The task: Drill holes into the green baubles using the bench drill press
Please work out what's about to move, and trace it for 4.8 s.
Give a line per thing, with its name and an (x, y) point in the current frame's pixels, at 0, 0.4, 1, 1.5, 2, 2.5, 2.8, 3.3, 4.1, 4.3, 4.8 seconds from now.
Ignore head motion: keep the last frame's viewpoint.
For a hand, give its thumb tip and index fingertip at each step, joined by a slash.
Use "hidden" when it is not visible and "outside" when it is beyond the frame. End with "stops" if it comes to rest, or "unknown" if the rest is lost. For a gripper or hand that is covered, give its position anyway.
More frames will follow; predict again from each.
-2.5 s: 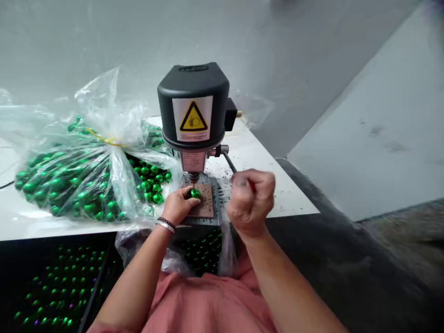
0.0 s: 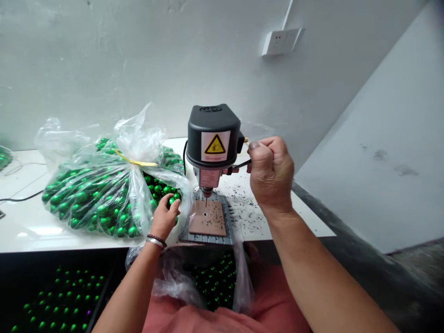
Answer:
drill press feed lever with red knob: (247, 163) (249, 163) (251, 166) (252, 167) (252, 167) (252, 167) (252, 169) (247, 177) (247, 187) (243, 190) (249, 169)
shiny green bauble: (173, 202) (190, 216) (195, 212) (202, 210) (203, 211) (207, 212) (207, 211) (207, 212) (207, 211) (207, 212) (205, 221)
shiny green bauble: hidden (182, 237) (190, 231) hidden hidden hidden hidden hidden hidden hidden hidden
left hand: (180, 202)/(176, 196) (189, 215)/(189, 206) (198, 210)/(195, 203) (205, 214)/(203, 205) (206, 216)/(203, 205) (210, 215)/(209, 203) (211, 215)/(208, 205) (211, 215)/(207, 207) (211, 216)/(208, 208) (210, 216)/(208, 210) (209, 227)/(207, 213)
right hand: (257, 140)/(254, 153) (256, 143)/(254, 154) (257, 147)/(255, 157) (259, 149)/(258, 159) (258, 151)/(256, 159) (259, 154)/(255, 160) (258, 155)/(256, 161) (246, 177)/(257, 187) (247, 194)/(248, 195) (242, 203)/(244, 203) (256, 149)/(261, 160)

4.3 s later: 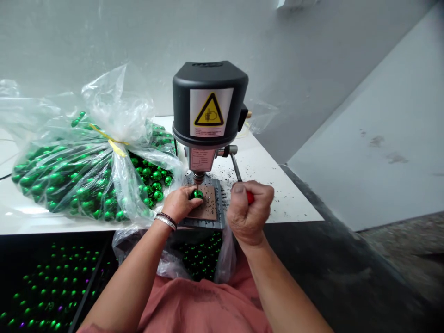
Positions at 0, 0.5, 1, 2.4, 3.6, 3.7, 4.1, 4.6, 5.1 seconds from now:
drill press feed lever with red knob: (238, 173) (248, 147) (247, 152) (250, 152) (253, 155) (251, 158) (247, 166) (239, 173) (251, 141)
shiny green bauble: (198, 195) (196, 205) (194, 232) hidden hidden hidden hidden hidden hidden
shiny green bauble: hidden hidden hidden (188, 199) (197, 195) (198, 194) (197, 195) (197, 194) (195, 219)
left hand: (201, 199)/(199, 194) (199, 211)/(197, 197) (199, 243)/(198, 221) (190, 201)/(188, 193) (202, 199)/(198, 187) (202, 199)/(198, 187) (202, 199)/(200, 188) (202, 199)/(199, 189) (200, 227)/(202, 216)
right hand: (236, 187)/(239, 188) (260, 120)/(265, 135) (257, 130)/(265, 144) (261, 127)/(265, 147) (258, 146)/(261, 158) (253, 158)/(258, 168) (246, 174)/(247, 176) (235, 189)/(240, 187) (265, 107)/(264, 127)

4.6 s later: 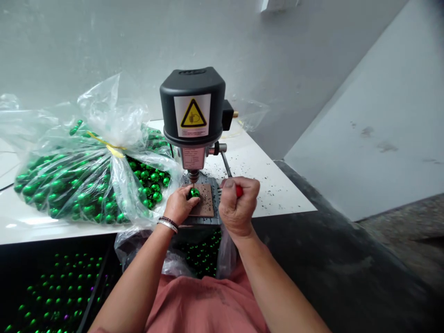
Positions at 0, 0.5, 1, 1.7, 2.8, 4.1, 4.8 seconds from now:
drill press feed lever with red knob: (228, 169) (234, 139) (232, 142) (232, 145) (231, 130) (235, 161) (236, 154)
shiny green bauble: (194, 193) (193, 216) hidden hidden hidden hidden hidden
shiny green bauble: hidden hidden hidden (163, 186) (191, 191) stops
left hand: (199, 197)/(196, 188) (197, 224)/(200, 213) (164, 194)/(159, 185) (162, 187)/(164, 183) (194, 192)/(191, 187) (198, 197)/(193, 187) (197, 197)/(193, 188)
right hand: (226, 184)/(230, 182) (242, 109)/(244, 126) (240, 118)/(242, 134) (240, 124)/(243, 139) (230, 84)/(245, 101) (234, 167)/(238, 169) (239, 152)/(241, 157)

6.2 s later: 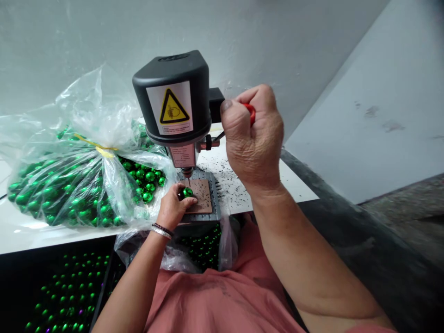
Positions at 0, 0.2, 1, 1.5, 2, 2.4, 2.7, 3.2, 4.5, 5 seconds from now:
drill press feed lever with red knob: (224, 133) (225, 134) (226, 134) (226, 134) (224, 136) (225, 154) (224, 157) (220, 166) hidden (221, 137)
shiny green bauble: hidden hidden hidden hidden hidden hidden hidden hidden (156, 188) (175, 201)
left hand: (195, 199)/(188, 189) (198, 198)/(190, 187) (191, 195)/(187, 189) (194, 195)/(191, 185) (195, 197)/(193, 188) (194, 197)/(195, 187) (194, 198)/(194, 191) (194, 197)/(193, 191) (161, 191)/(157, 181) (172, 200)/(174, 195)
right hand: (230, 98)/(237, 118) (232, 97)/(237, 119) (230, 97)/(238, 118) (229, 100)/(237, 119) (230, 112)/(236, 128) (229, 162)/(230, 167) (226, 168)/(227, 170) (224, 181)/(224, 181) unknown

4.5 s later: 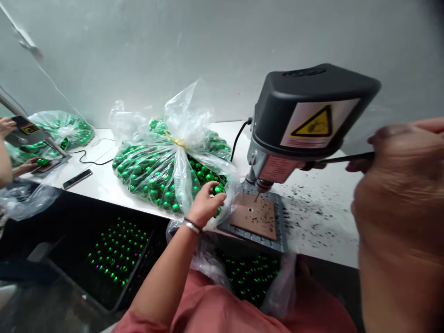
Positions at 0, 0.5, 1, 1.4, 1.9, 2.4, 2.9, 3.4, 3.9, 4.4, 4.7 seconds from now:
drill press feed lever with red knob: hidden (369, 159) (378, 156) (379, 162) (368, 163) (371, 159) (372, 165) (357, 180) (345, 188) (374, 161) (372, 163)
shiny green bauble: (219, 190) (241, 209) (245, 199) (251, 204) (256, 207) (254, 205) (254, 206) (255, 206) (254, 205) (253, 208) hidden
shiny green bauble: hidden (226, 228) (234, 216) hidden hidden hidden hidden hidden hidden hidden hidden
left hand: (225, 194)/(220, 183) (240, 207)/(240, 203) (255, 206)/(250, 197) (257, 212)/(252, 198) (260, 212)/(256, 202) (259, 211)/(254, 199) (260, 212)/(253, 198) (259, 212)/(253, 200) (259, 211)/(253, 199) (258, 215)/(253, 204) (263, 251)/(254, 226)

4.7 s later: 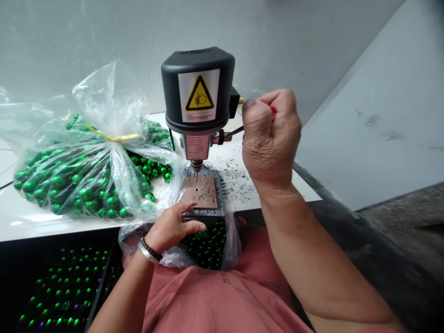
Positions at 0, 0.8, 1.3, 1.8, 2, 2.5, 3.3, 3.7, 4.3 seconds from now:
drill press feed lever with red knob: (241, 130) (242, 130) (245, 129) (245, 129) (242, 139) (240, 152) (241, 124) (240, 127) (242, 131)
shiny green bauble: hidden (188, 198) (193, 185) (198, 186) (198, 186) (198, 186) (195, 210) hidden hidden
left hand: (204, 224)/(198, 205) (192, 200)/(189, 192) (196, 190)/(193, 181) (204, 190)/(202, 181) (203, 190)/(200, 180) (203, 190)/(202, 182) (200, 217)/(198, 201) (156, 184)/(153, 177) (166, 179)/(164, 172)
right hand: (253, 101)/(255, 119) (252, 105)/(255, 119) (254, 104)/(254, 120) (255, 107)/(254, 124) (248, 135)/(253, 143) (243, 160)/(243, 160) (253, 90)/(254, 112) (249, 99)/(253, 113) (252, 108)/(252, 121)

